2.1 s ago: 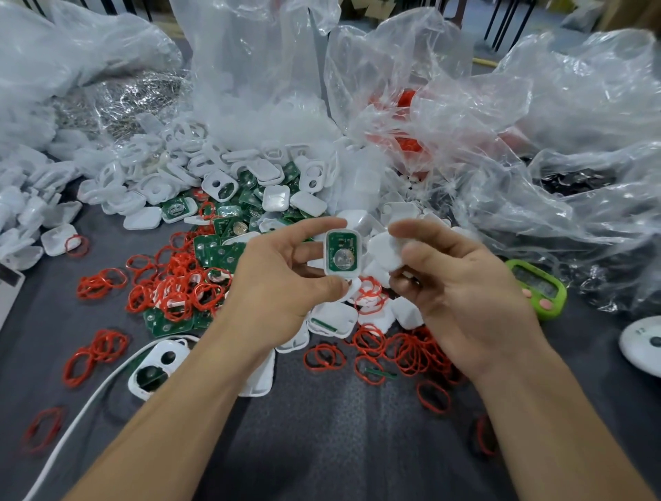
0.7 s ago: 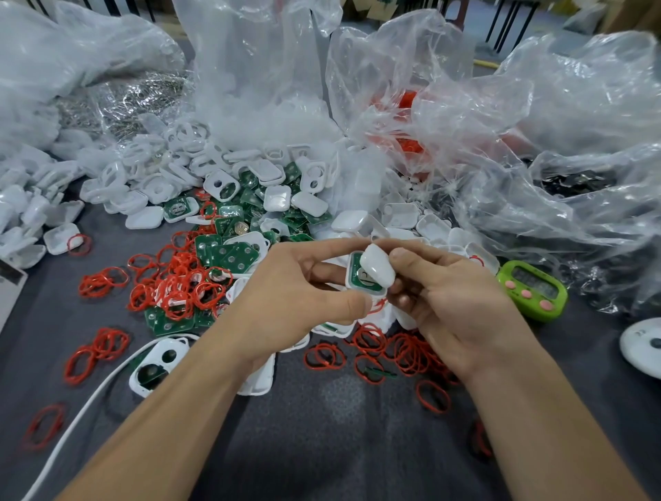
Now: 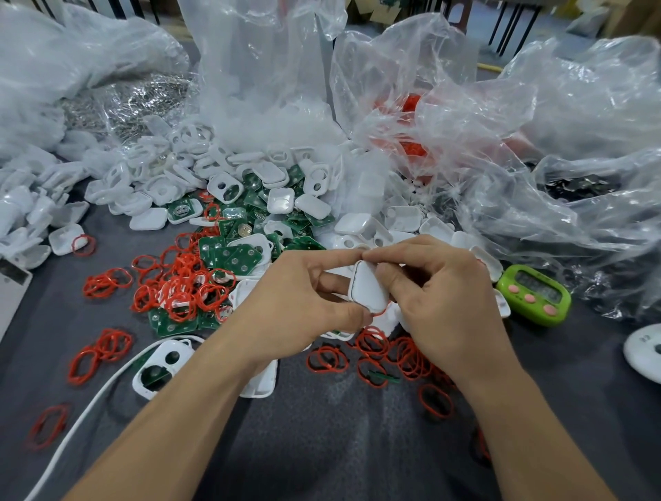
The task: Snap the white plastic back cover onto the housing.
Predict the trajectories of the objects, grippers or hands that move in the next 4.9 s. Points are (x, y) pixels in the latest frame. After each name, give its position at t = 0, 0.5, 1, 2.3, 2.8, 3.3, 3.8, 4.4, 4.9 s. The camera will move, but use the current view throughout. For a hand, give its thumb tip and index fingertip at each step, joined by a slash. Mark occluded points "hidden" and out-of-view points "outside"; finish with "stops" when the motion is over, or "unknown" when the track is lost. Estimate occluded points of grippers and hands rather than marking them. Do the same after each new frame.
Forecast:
white housing with green circuit board and red-ringed black face: (360, 287) (357, 282) (361, 279) (362, 279) (361, 278) (358, 282) (359, 275) (361, 265) (362, 264)
white plastic back cover: (369, 286) (363, 279) (363, 277) (363, 277) (362, 275) (359, 280) (362, 273) (368, 265) (375, 262)
left hand: (367, 319)/(376, 260) (358, 298)/(372, 250) (357, 273)/(369, 245) (360, 277)/(372, 246) (359, 262)/(374, 242) (356, 262)/(365, 250) (353, 278)/(368, 241) (366, 259)/(368, 238) (362, 272)/(376, 243)
right hand: (375, 265)/(363, 255) (380, 260)/(364, 249) (375, 260)/(372, 254) (375, 260)/(371, 251) (371, 260)/(368, 251) (368, 260)/(364, 252) (363, 286)/(360, 243) (356, 292)/(360, 235) (368, 298)/(370, 237)

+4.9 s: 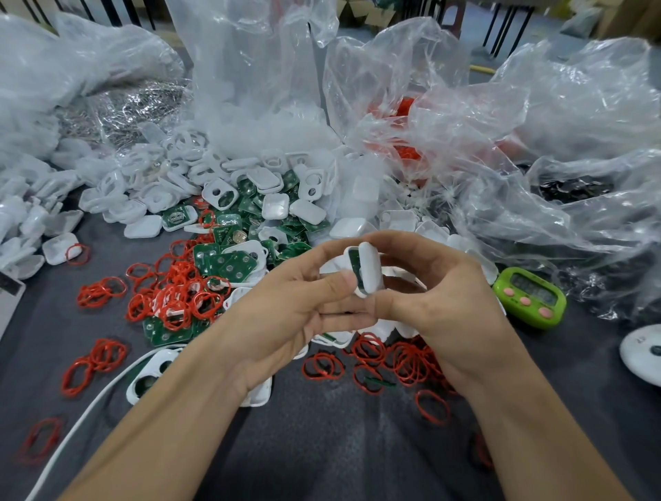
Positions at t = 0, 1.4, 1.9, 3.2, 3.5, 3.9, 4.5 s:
white housing with green circuit board and red-ringed black face: (356, 270) (364, 292) (366, 287) (363, 286) (362, 286) (355, 281) (354, 288)
white plastic back cover: (370, 268) (393, 247) (397, 250) (366, 283) (364, 283) (356, 279) (354, 286)
left hand: (356, 279)/(370, 248) (360, 288)/(384, 275) (350, 262)/(388, 269) (358, 300)/(384, 264) (355, 300)/(382, 268) (346, 295)/(374, 267) (349, 279)/(368, 263)
right hand: (363, 304)/(363, 243) (390, 270)/(394, 222) (387, 282)/(395, 225) (362, 313)/(362, 257) (360, 307)/(360, 257) (364, 285)/(355, 249) (367, 279)/(364, 265)

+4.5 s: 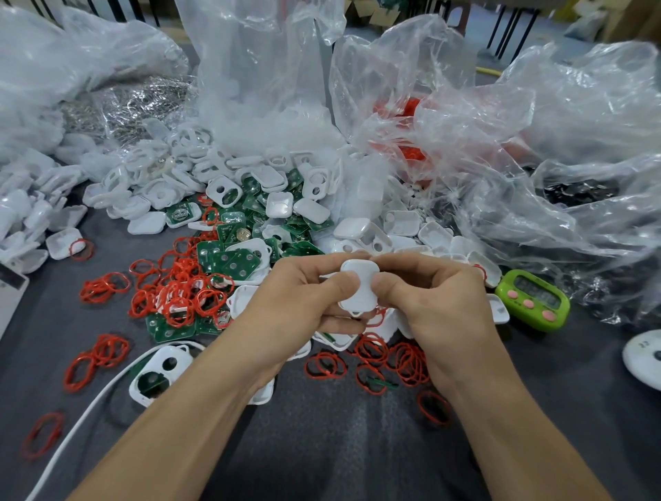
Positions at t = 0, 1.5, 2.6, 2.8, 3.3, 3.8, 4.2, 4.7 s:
white housing with green circuit board and red-ringed black face: (358, 287) (362, 280) (360, 269) (359, 272) (366, 265) (357, 272) stops
white plastic back cover: (358, 285) (362, 278) (361, 266) (359, 270) (366, 266) (357, 273) (363, 268) (361, 269)
left hand: (353, 279)/(372, 263) (363, 285)/(367, 247) (361, 282)/(364, 242) (356, 280)/(366, 241) (360, 275)/(370, 248) (361, 278)/(365, 249) (356, 268)/(363, 244) (357, 270)/(371, 240)
right hand: (371, 279)/(369, 265) (375, 265)/(380, 262) (365, 284)/(365, 262) (369, 286)/(365, 263) (370, 268)/(373, 251) (365, 273)/(369, 256) stops

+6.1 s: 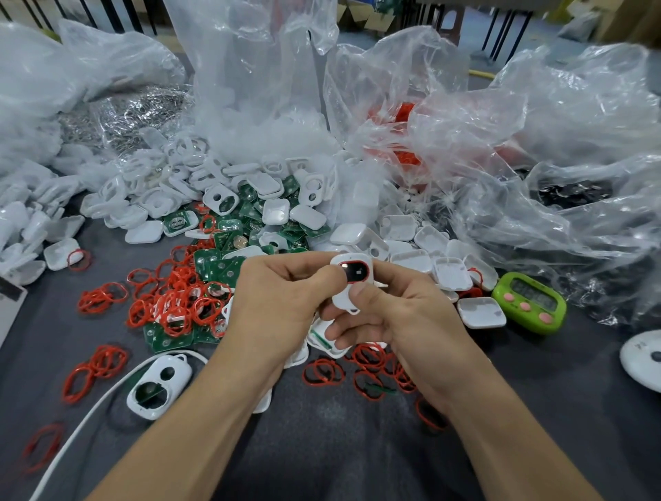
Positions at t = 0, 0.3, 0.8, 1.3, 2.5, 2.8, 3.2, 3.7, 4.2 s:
white housing with green circuit board and red-ringed black face: (352, 281) (352, 281) (350, 283) (359, 287) (359, 284) (356, 283) (357, 288) (354, 286) (375, 285)
left hand: (356, 269)/(359, 259) (351, 269)/(357, 260) (353, 269)/(359, 263) (345, 272)/(368, 262) (348, 268)/(369, 265) (343, 266)/(365, 259) (350, 280)/(367, 261) (356, 269)/(360, 263) (360, 289)/(382, 266)
right hand: (347, 287)/(327, 281) (347, 285)/(327, 281) (345, 286)/(324, 281) (363, 286)/(338, 286) (354, 303)/(335, 291) (350, 289)/(335, 282) (360, 275)/(337, 276) (357, 297)/(332, 282) (371, 308)/(357, 286)

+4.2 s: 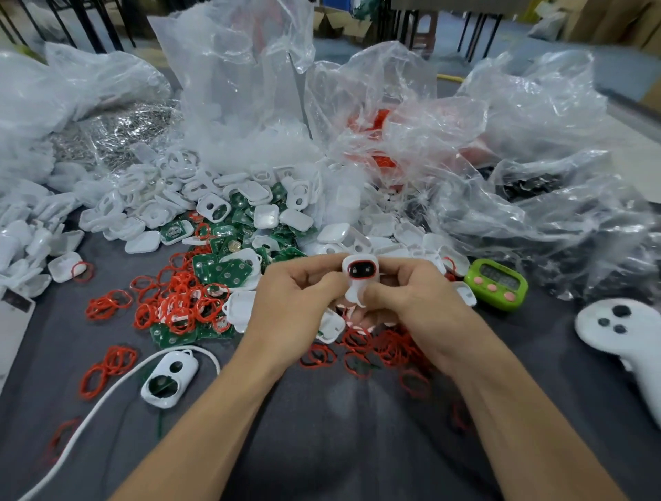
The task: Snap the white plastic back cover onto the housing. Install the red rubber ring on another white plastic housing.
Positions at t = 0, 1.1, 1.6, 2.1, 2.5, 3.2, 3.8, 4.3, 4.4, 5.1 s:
white housing with green circuit board and red-ringed black face: (360, 278) (567, 364) stops
empty white plastic housing with oval opening: hidden hidden hidden hidden (256, 240) (341, 254) (342, 268) (298, 253) (293, 249) (305, 251)
left hand: (345, 280)/(363, 259) (399, 276)/(420, 238) (266, 251)/(251, 207) (266, 246)/(273, 230) (246, 226)/(191, 175) (334, 259)/(331, 245) (342, 272)/(364, 258) (315, 252)/(310, 251) (306, 246)/(306, 246) (315, 255)/(315, 247)
right hand: (357, 297)/(343, 278) (486, 320)/(484, 284) (316, 238)/(310, 208) (326, 213)/(320, 240) (319, 203)/(306, 174) (355, 251)/(359, 246) (349, 251)/(350, 239) (380, 253)/(369, 244) (388, 250)/(383, 224) (364, 269)/(363, 255)

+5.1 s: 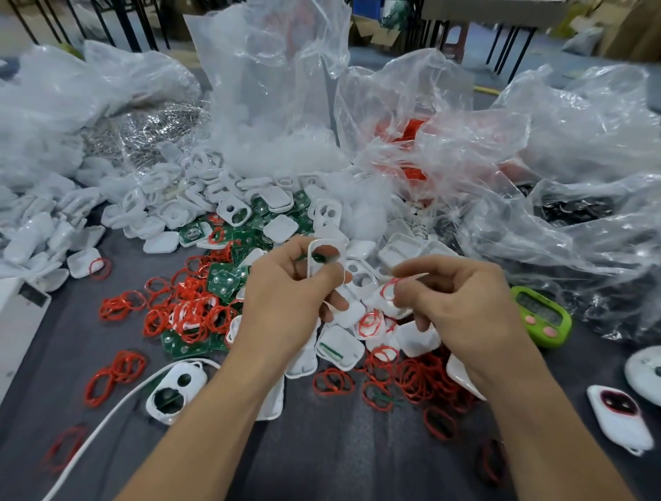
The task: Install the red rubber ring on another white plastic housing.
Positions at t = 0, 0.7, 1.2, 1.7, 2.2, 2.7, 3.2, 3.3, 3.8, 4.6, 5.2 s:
empty white plastic housing with oval opening: (326, 264) (345, 274) (357, 280) (346, 274) (357, 300) (352, 293) (355, 287) (354, 291) (351, 293) (353, 292) (363, 287)
red rubber ring: (390, 288) (376, 277) (389, 288) (381, 307) (383, 285) hidden hidden hidden hidden hidden (366, 273)
left hand: (337, 270)/(338, 261) (346, 275)/(362, 257) (367, 273)/(375, 269) (355, 269)/(356, 277) (371, 305)/(364, 285) (364, 293)/(362, 281) (364, 278)/(362, 260) (366, 279)/(367, 266) (359, 271)/(364, 272) (367, 270)/(367, 263) (367, 273)/(371, 265)
right hand: (390, 289)/(390, 274) (377, 279)/(373, 272) (368, 289)/(365, 274) (380, 316)/(376, 268) (382, 299)/(384, 258) (372, 297)/(370, 294) (374, 278)/(373, 275) (373, 282)/(368, 278) (371, 292)/(366, 276) (369, 282)/(374, 273) (368, 285)/(373, 268)

